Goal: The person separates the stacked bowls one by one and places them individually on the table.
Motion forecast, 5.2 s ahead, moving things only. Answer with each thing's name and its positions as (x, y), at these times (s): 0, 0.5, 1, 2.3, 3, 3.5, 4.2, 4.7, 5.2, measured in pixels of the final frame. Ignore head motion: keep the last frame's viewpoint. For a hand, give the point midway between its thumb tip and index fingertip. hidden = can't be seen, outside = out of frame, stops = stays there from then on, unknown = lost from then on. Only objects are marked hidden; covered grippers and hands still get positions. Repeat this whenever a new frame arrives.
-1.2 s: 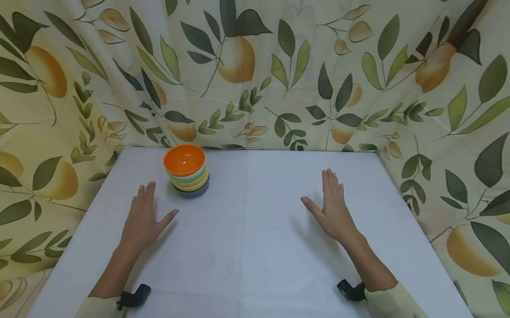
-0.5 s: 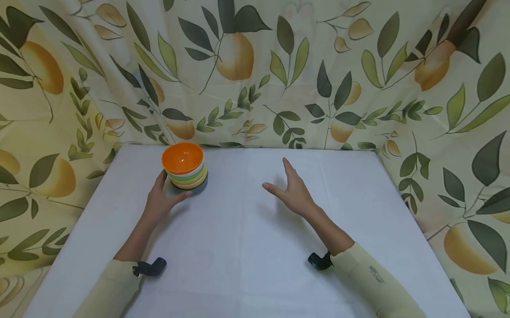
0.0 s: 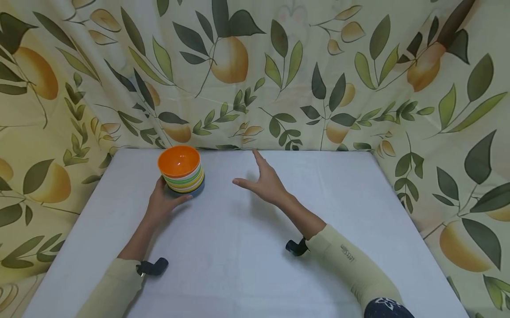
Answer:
orange bowl: (179, 162) (179, 162) (179, 162) (179, 162) (178, 160) (178, 158) (183, 145) (198, 142) (215, 143)
right hand: (253, 163) (224, 154) (206, 151) (191, 162) (188, 162) (188, 160) (195, 147) (207, 142) (225, 143)

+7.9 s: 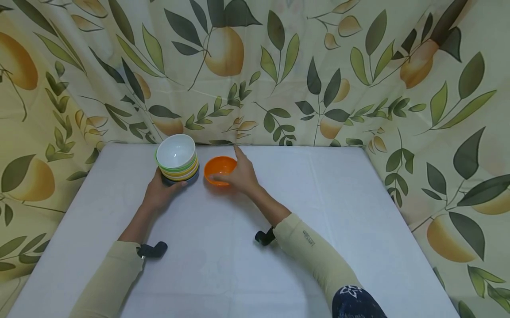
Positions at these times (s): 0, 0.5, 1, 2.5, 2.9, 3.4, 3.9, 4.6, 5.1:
white bowl: (176, 152) (176, 152) (176, 152) (175, 149) (188, 147) (206, 149) (221, 153) (249, 156) (259, 164)
right hand: (232, 158) (205, 151) (196, 149) (190, 149) (201, 148) (219, 151) (234, 155) (260, 159) (271, 166)

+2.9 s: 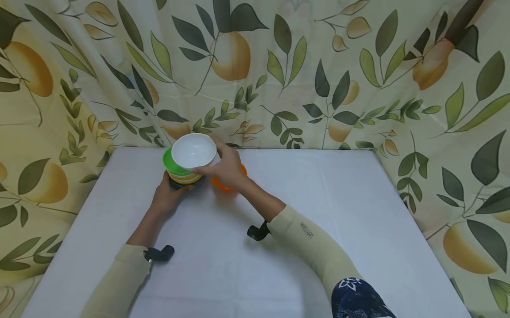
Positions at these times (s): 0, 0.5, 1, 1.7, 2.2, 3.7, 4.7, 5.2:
white bowl: (194, 152) (211, 154) (227, 158) (254, 160) (265, 168) (266, 175) stops
right hand: (208, 152) (225, 154) (240, 158) (267, 162) (278, 170) (279, 178) (269, 161) (245, 155)

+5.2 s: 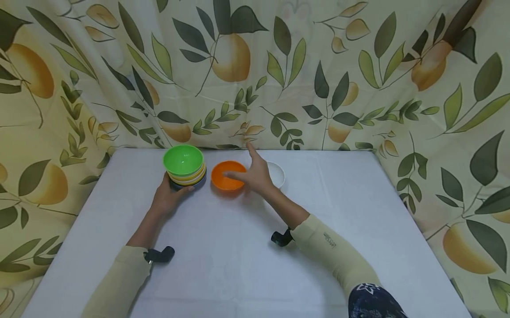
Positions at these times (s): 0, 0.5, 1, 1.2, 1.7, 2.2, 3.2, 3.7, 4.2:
green bowl: (183, 160) (183, 160) (183, 160) (183, 160) (183, 161) (183, 161) (184, 159) (188, 152) (207, 155)
right hand: (245, 156) (227, 156) (209, 158) (202, 159) (195, 162) (195, 161) (195, 158) (203, 152) (220, 154)

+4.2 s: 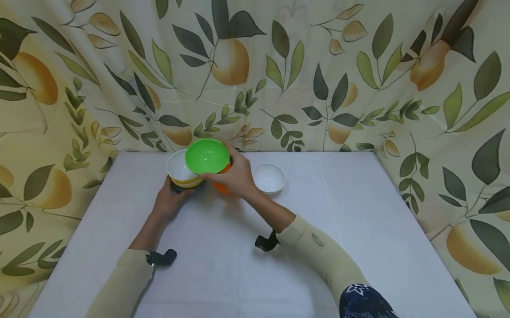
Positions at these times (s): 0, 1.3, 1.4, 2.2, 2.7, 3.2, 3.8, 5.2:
green bowl: (207, 157) (267, 168) (274, 166) (307, 173) (306, 178) stops
right hand: (220, 156) (281, 168) (286, 167) (319, 174) (320, 179) (320, 182) (320, 182) (263, 158)

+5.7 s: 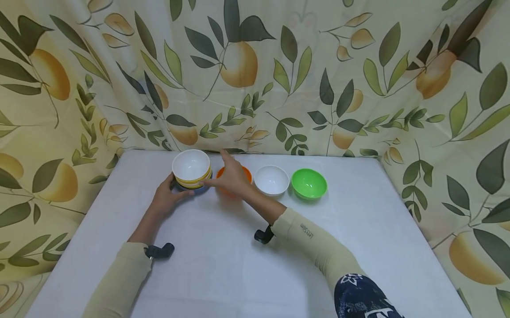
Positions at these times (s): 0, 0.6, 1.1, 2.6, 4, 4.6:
white bowl: (191, 165) (190, 165) (190, 165) (193, 161) (203, 215) (204, 210)
right hand: (221, 165) (203, 168) (203, 168) (205, 161) (215, 217) (213, 210)

